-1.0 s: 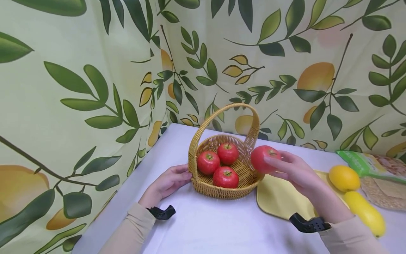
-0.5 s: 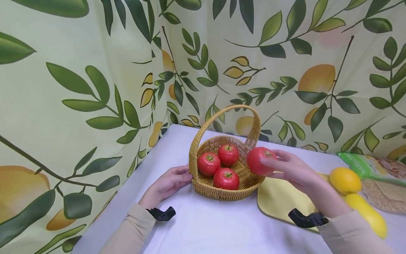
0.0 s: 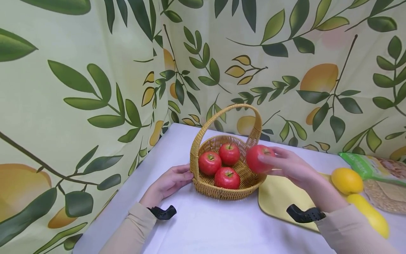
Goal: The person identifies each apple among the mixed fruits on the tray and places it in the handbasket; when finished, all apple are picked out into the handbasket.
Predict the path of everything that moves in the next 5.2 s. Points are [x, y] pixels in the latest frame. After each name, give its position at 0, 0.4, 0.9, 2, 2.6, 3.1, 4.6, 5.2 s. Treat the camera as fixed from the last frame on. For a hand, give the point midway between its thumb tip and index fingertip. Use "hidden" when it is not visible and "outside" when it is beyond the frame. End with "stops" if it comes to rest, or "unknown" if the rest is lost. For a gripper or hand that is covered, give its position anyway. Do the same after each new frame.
red apple: [259, 159] [253, 159] [250, 159] [247, 161] [246, 163] [245, 163] [244, 166] [244, 167]
right hand: [264, 155] [256, 155] [251, 156] [248, 156] [246, 159] [245, 160] [243, 165] [242, 166]

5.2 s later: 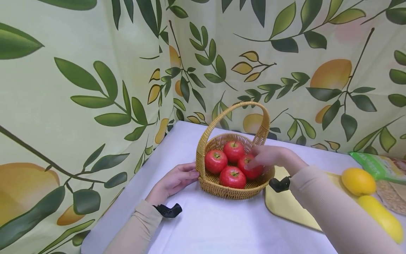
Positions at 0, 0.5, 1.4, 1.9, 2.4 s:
right hand: [249, 166] [251, 170] [251, 164] [264, 159] unknown

